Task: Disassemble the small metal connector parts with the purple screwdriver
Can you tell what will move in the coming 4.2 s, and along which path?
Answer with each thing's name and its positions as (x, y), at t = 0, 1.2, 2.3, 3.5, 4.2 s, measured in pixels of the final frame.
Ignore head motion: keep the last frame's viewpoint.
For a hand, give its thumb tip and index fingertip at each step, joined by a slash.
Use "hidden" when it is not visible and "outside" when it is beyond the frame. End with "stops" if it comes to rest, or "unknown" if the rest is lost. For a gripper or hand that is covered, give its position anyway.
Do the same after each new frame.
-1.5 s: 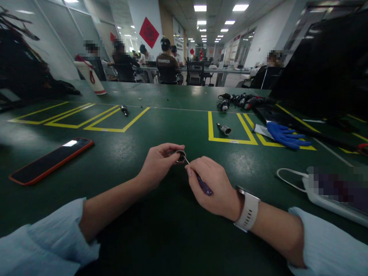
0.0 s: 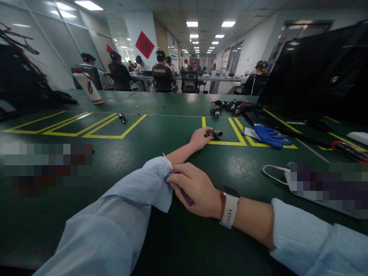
purple screwdriver: (182, 190) (249, 195) (231, 198) (230, 196) (232, 202)
small metal connector: (209, 133) (187, 180) (192, 185) (190, 182) (195, 190)
left hand: (212, 138)/(214, 131) (202, 186)/(194, 181) (203, 189)/(197, 190) (202, 186)/(195, 188) (204, 193)/(200, 195)
right hand: (173, 187)/(167, 184) (229, 181)/(225, 195) (213, 190)/(209, 201) (215, 185)/(211, 197) (212, 192)/(212, 208)

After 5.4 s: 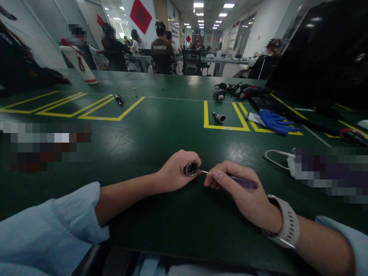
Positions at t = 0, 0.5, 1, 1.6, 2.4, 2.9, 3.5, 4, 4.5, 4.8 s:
purple screwdriver: (232, 179) (230, 188) (234, 171) (233, 170) (223, 199) (226, 200) (227, 199) (214, 174) (234, 141) (242, 112)
small metal connector: (191, 169) (192, 172) (192, 170) (190, 167) (187, 161) (188, 163) (186, 161) (197, 167) (213, 134) (234, 112)
left hand: (202, 172)/(196, 172) (200, 176)/(196, 176) (203, 175)/(196, 176) (202, 171)/(195, 172) (202, 167)/(193, 168) (205, 168)/(194, 168) (204, 167)/(194, 166) (204, 176)/(208, 153) (194, 156)/(194, 129) (201, 172)/(212, 150)
right hand: (212, 172)/(209, 184) (211, 183)/(207, 194) (216, 164)/(215, 178) (215, 162)/(214, 174) (207, 193)/(200, 193) (209, 195)/(201, 197) (210, 195)/(202, 196) (199, 182)/(201, 167) (217, 139)/(221, 130) (237, 107)/(240, 105)

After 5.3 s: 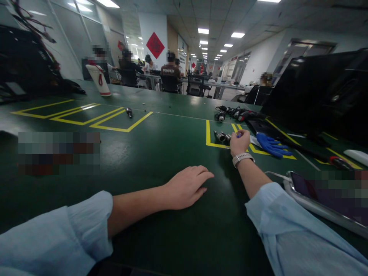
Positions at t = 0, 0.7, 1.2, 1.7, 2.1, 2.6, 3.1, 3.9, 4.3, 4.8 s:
purple screwdriver: (234, 157) (206, 233) (206, 241) (212, 234) (245, 213) (242, 205) (241, 213) (252, 207) (239, 199) (247, 199)
small metal connector: (219, 136) (219, 136) (219, 136) (219, 136) (219, 136) (224, 135) (209, 166) (204, 168) (199, 163) (200, 165)
left hand: (205, 190)/(214, 178) outside/(220, 269) outside outside (222, 165)/(218, 167) (225, 138)/(227, 131) (207, 171)/(213, 162) (198, 175)/(203, 170) (197, 168)/(195, 157) (200, 170)/(202, 158)

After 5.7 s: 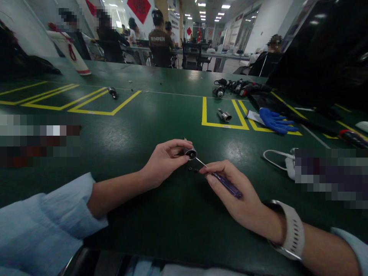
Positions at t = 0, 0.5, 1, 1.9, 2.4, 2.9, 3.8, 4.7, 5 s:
purple screwdriver: (221, 179) (215, 182) (214, 187) (230, 186) (234, 181) (232, 186) (242, 183) (251, 181) (252, 180)
right hand: (209, 179)/(204, 174) (206, 184)/(199, 179) (204, 188)/(197, 181) (215, 178)/(213, 192) (219, 171)/(220, 187) (218, 178)/(219, 193) (221, 169)/(213, 178) (219, 166)/(208, 179) (220, 162)/(211, 179)

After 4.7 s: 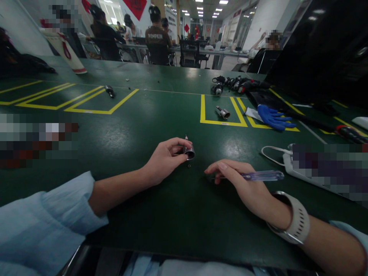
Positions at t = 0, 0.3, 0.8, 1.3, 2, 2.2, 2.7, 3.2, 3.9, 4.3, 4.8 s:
purple screwdriver: (249, 176) (250, 175) (250, 174) (230, 161) (223, 155) (224, 160) (219, 166) (211, 171) stops
left hand: (192, 158)/(193, 147) (192, 158)/(193, 148) (192, 157)/(193, 147) (191, 157)/(192, 147) (191, 157)/(191, 147) (189, 153)/(190, 142) (189, 153)/(190, 140) (191, 152)/(189, 143) (190, 154)/(190, 142) (190, 154)/(190, 142) (189, 154)/(189, 145)
right hand: (218, 162)/(207, 175) (219, 158)/(210, 175) (218, 158)/(208, 174) (204, 151)/(211, 164) (200, 151)/(206, 165) (201, 150)/(207, 164) (201, 158)/(197, 162) (197, 164)/(192, 164) stops

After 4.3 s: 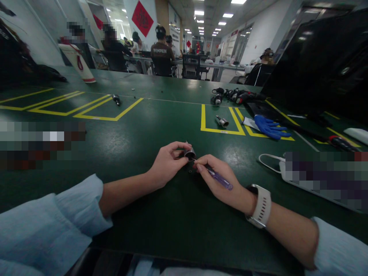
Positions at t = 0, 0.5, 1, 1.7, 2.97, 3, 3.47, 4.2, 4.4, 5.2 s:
purple screwdriver: (214, 174) (213, 174) (212, 175) (209, 180) (218, 170) (218, 170) (218, 165) (215, 170) (213, 171) (222, 182)
small metal connector: (190, 155) (189, 156) (189, 156) (189, 154) (187, 152) (187, 152) (186, 150) (190, 154) (190, 154) (184, 140)
left hand: (192, 160)/(192, 149) (191, 160)/(191, 152) (191, 159)/(191, 151) (191, 157)/(191, 150) (189, 157)/(189, 146) (189, 157)/(189, 147) (187, 155)/(187, 144) (193, 157)/(193, 147) (191, 156)/(195, 147) (185, 141)/(188, 134)
right hand: (199, 168)/(194, 171) (199, 168)/(194, 171) (198, 169)/(193, 172) (197, 172)/(192, 169) (201, 170)/(200, 176) (201, 171)/(200, 177) (201, 166)/(200, 171) (198, 163)/(195, 166) (198, 164)/(195, 168) (201, 172)/(197, 175)

